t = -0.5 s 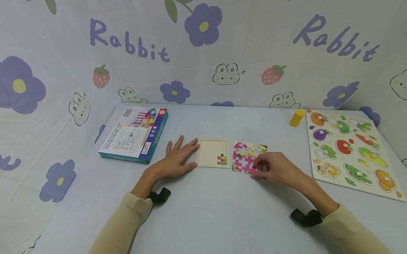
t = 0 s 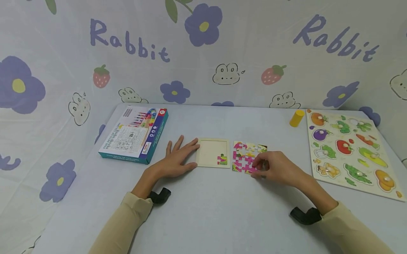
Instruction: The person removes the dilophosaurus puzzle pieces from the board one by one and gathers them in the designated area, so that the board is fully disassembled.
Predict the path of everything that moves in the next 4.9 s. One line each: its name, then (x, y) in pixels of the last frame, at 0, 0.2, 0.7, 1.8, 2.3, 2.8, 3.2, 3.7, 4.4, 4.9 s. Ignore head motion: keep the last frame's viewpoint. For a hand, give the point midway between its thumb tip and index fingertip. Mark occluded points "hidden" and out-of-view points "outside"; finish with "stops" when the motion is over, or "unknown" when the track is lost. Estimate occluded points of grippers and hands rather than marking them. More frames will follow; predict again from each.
right hand: (252, 168) (251, 168) (251, 168) (242, 161) (228, 156) (224, 157) (224, 157) (225, 154) (226, 153) (231, 152)

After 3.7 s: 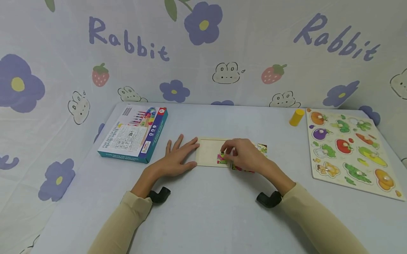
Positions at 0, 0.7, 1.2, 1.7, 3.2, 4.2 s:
green and pink corner puzzle piece: (222, 159) (222, 159) (227, 159) (249, 161) (263, 169) hidden
right hand: (224, 153) (225, 152) (230, 151) (245, 155) (263, 162) unknown

